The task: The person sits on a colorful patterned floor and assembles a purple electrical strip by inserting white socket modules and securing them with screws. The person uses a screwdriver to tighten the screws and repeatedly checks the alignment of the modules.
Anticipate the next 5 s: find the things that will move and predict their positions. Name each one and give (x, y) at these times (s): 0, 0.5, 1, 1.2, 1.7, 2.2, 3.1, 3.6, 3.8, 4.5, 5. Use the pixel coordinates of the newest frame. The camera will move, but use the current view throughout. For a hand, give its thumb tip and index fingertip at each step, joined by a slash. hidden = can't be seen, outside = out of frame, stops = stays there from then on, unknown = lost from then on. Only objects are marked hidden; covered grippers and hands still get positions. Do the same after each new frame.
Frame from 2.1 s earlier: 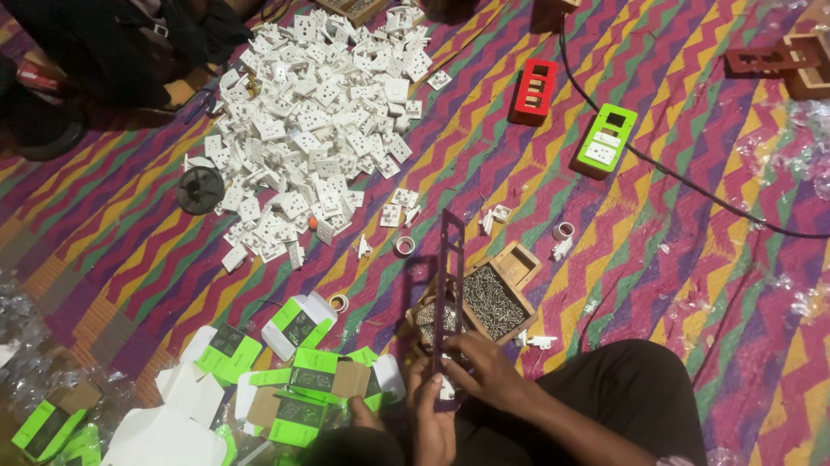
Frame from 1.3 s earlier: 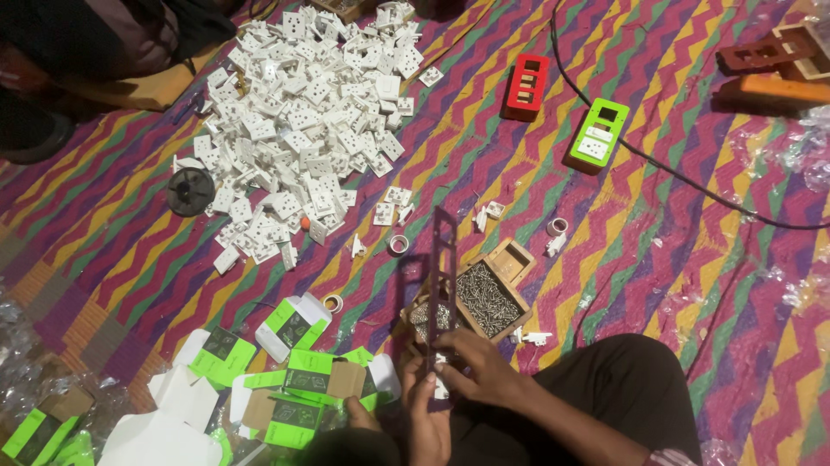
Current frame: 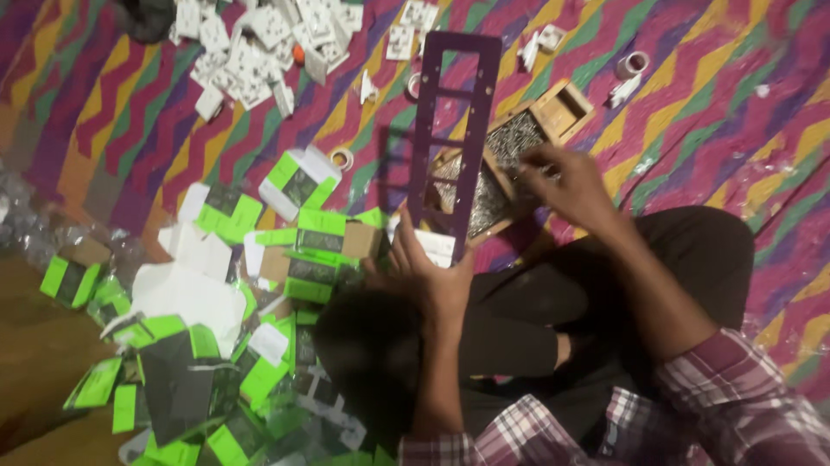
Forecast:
purple faceplate with rectangular cutouts: (449, 149) (488, 147) (523, 141) (525, 146) (597, 178) (596, 166) (632, 156) (571, 170) (559, 172) (576, 156) (638, 154)
white switch module: (601, 193) (601, 193) (612, 215) (616, 224) (559, 230) (558, 240) (552, 240) (513, 230) (499, 239) (531, 237) (569, 241)
left hand: (478, 239)/(402, 210) (493, 244)/(430, 206) (523, 248)/(466, 205) (522, 251)/(463, 208) (551, 282)/(522, 219) (548, 273)/(514, 212) (571, 277)/(538, 231) (528, 279)/(502, 229) (527, 284)/(505, 240) (566, 266)/(507, 237) (594, 279)/(555, 242)
right hand: (524, 171)/(521, 159) (562, 179)/(550, 165) (616, 224)/(622, 219) (618, 244)/(614, 223) (566, 249)/(581, 220) (547, 255)/(561, 230) (557, 254)/(567, 237) (528, 260)/(522, 239) (531, 269)/(519, 241) (594, 193)/(601, 179) (614, 182)/(618, 173)

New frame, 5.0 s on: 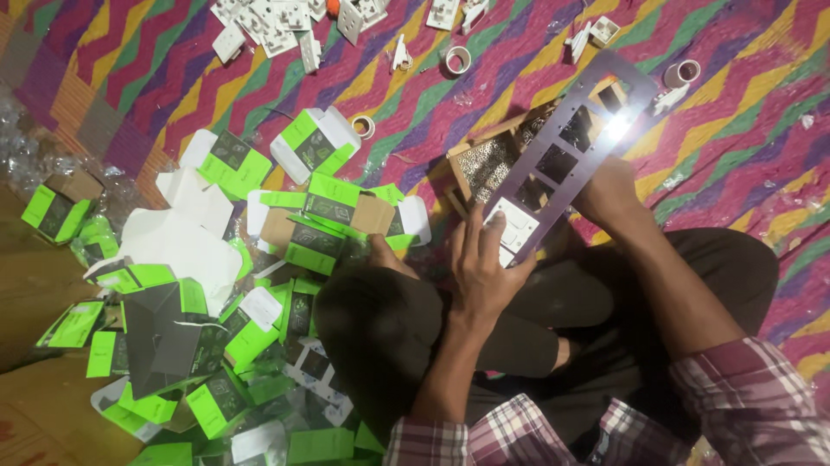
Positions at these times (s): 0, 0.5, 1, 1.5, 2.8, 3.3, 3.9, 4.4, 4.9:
purple faceplate with rectangular cutouts: (565, 155) (548, 148) (577, 160) (600, 169) (480, 125) (475, 138) (473, 142) (483, 143) (487, 144)
white switch module: (516, 217) (503, 216) (525, 219) (541, 227) (470, 202) (479, 210) (482, 213) (489, 214) (492, 215)
left hand: (526, 245)/(500, 213) (518, 245)/(484, 212) (532, 254)/(508, 214) (544, 265)/(530, 220) (496, 229)/(460, 188) (462, 231)/(486, 192) (462, 231)/(491, 201) (471, 231)/(500, 201) (473, 232)/(502, 204)
right hand: (561, 177)/(565, 170) (603, 149)/(598, 137) (656, 127)/(659, 126) (554, 215)/(549, 204) (529, 200)/(526, 177) (523, 198)/(513, 187) (519, 202)/(517, 197) stops

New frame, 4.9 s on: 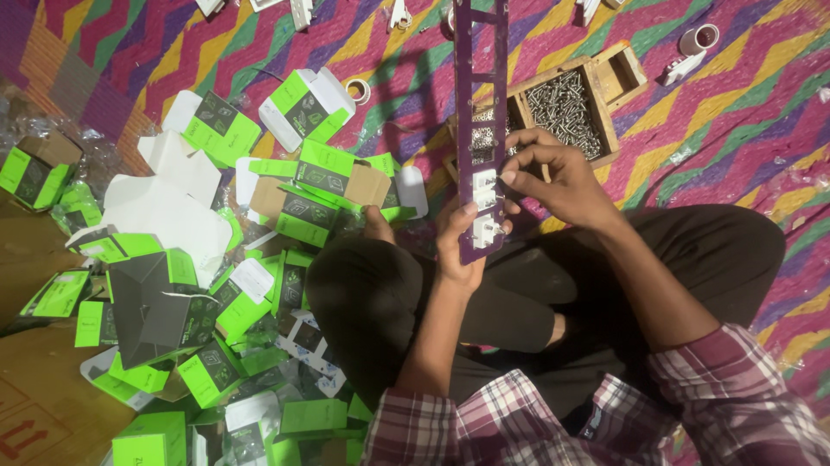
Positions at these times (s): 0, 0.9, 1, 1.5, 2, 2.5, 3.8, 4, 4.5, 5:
purple faceplate with rectangular cutouts: (482, 123) (471, 122) (471, 122) (471, 121) (476, 122) (467, 124) (436, 105) (512, 97) (524, 109) (530, 120)
white switch module: (485, 189) (478, 186) (480, 186) (479, 186) (482, 188) (476, 189) (456, 179) (481, 185) (489, 183) (494, 187)
left hand: (468, 205)/(495, 179) (457, 199)/(487, 174) (457, 199)/(485, 174) (457, 200)/(486, 178) (460, 201)/(487, 177) (447, 200)/(478, 174) (487, 199)/(450, 157) (502, 207)/(474, 162) (503, 214)/(486, 167) (509, 217)/(493, 170)
right hand: (508, 179)/(507, 178) (497, 182)/(497, 169) (497, 180)/(496, 169) (500, 180)/(503, 169) (502, 184)/(503, 173) (507, 192)/(511, 170) (555, 149)/(556, 132) (562, 151)/(557, 144) (560, 161)/(559, 154) (528, 171)/(529, 170)

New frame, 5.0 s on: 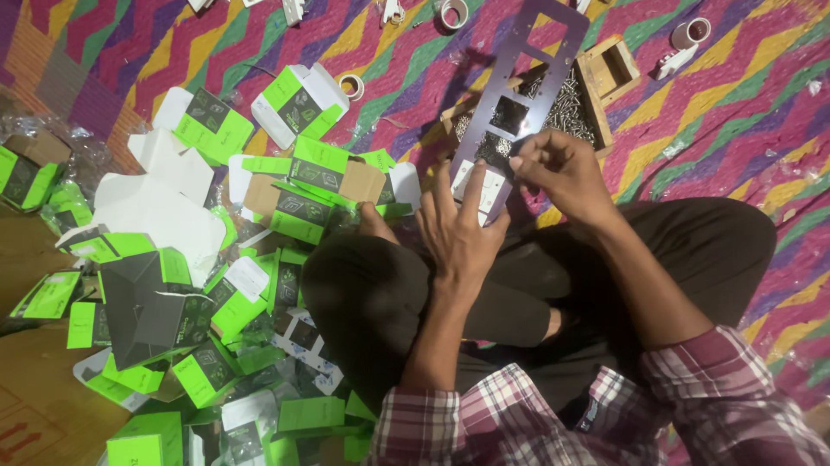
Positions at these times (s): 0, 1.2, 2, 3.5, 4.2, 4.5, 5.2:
purple faceplate with rectangular cutouts: (517, 111) (523, 103) (535, 94) (580, 117) (599, 116) (568, 124) (538, 109)
white switch module: (484, 179) (489, 176) (497, 173) (531, 185) (541, 184) (528, 181) (497, 175)
left hand: (499, 208)/(482, 161) (504, 209)/(497, 180) (510, 204)/(502, 168) (539, 216)/(537, 185) (548, 217)/(547, 189) (535, 219)/(533, 187) (514, 213)/(509, 183)
right hand: (517, 162)/(517, 161) (505, 183)/(522, 183) (563, 154)/(568, 169) (543, 198)/(542, 201) (550, 200)/(544, 186) (552, 195)/(571, 177) (534, 202)/(527, 183)

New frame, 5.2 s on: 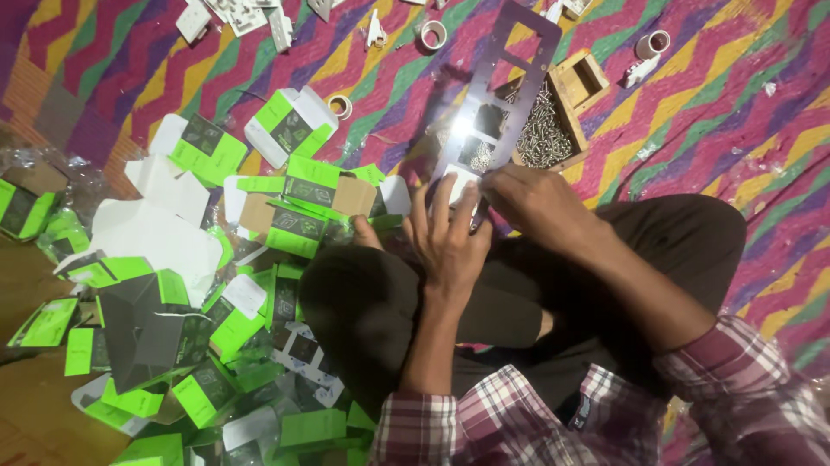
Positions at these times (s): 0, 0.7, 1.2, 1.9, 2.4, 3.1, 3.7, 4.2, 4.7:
purple faceplate with rectangular cutouts: (494, 116) (496, 119) (486, 110) (477, 132) (479, 132) (490, 122) (510, 115) (510, 112) (520, 114)
white switch module: (462, 180) (469, 178) (463, 180) (456, 190) (458, 188) (472, 185) (484, 183) stops
left hand: (480, 215)/(473, 187) (484, 209)/(475, 182) (479, 210)/(466, 183) (476, 215)/(464, 191) (478, 212)/(463, 189) (489, 211)/(476, 188) (500, 213)/(489, 194) (504, 214)/(492, 194) (506, 214)/(497, 193)
right hand: (498, 203)/(489, 186) (511, 186)/(508, 173) (535, 131)/(546, 126) (543, 128)/(547, 125) (521, 164)/(519, 158) (507, 192)/(499, 187) (514, 190)/(508, 188) (514, 190)/(510, 187) (509, 195)/(510, 186)

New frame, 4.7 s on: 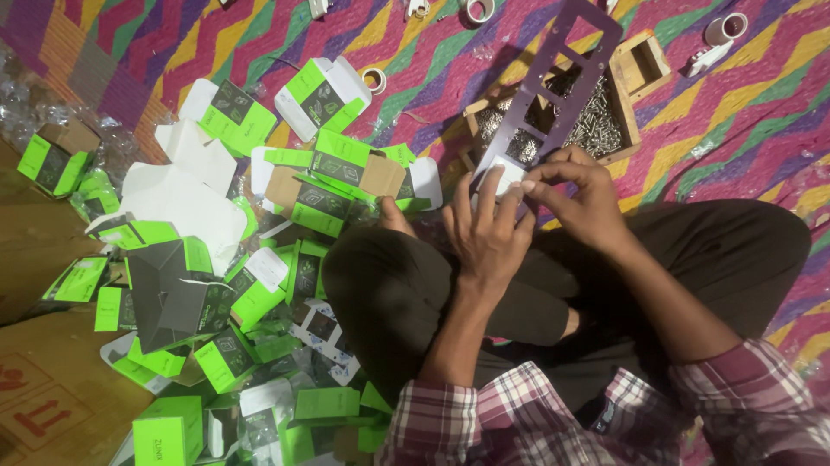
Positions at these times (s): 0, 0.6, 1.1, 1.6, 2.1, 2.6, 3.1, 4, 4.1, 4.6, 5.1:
purple faceplate with rectangular cutouts: (547, 104) (547, 94) (552, 92) (577, 70) (563, 92) (557, 91) (513, 100) (587, 102) (583, 98) (561, 78) (563, 83)
white switch module: (510, 171) (509, 172) (512, 171) (526, 168) (521, 186) (518, 187) (510, 182) (536, 181) (533, 179) stops
left hand: (523, 207)/(516, 185) (523, 201)/(516, 187) (526, 200)/(519, 183) (536, 195)/(507, 163) (524, 193)/(520, 174) (523, 192)/(517, 174) (513, 186)/(511, 176) (533, 195)/(523, 185) (531, 193)/(522, 184) (524, 192)/(514, 170) (529, 192)/(519, 175)
right hand: (528, 187)/(530, 178) (529, 179)/(528, 160) (531, 182)/(529, 166) (541, 169)/(538, 143) (539, 178)/(532, 164) (539, 179)/(532, 165) (538, 186)/(537, 174) (548, 171)/(539, 195) (549, 172)/(540, 189) (546, 185)/(548, 174) (544, 174)/(542, 186)

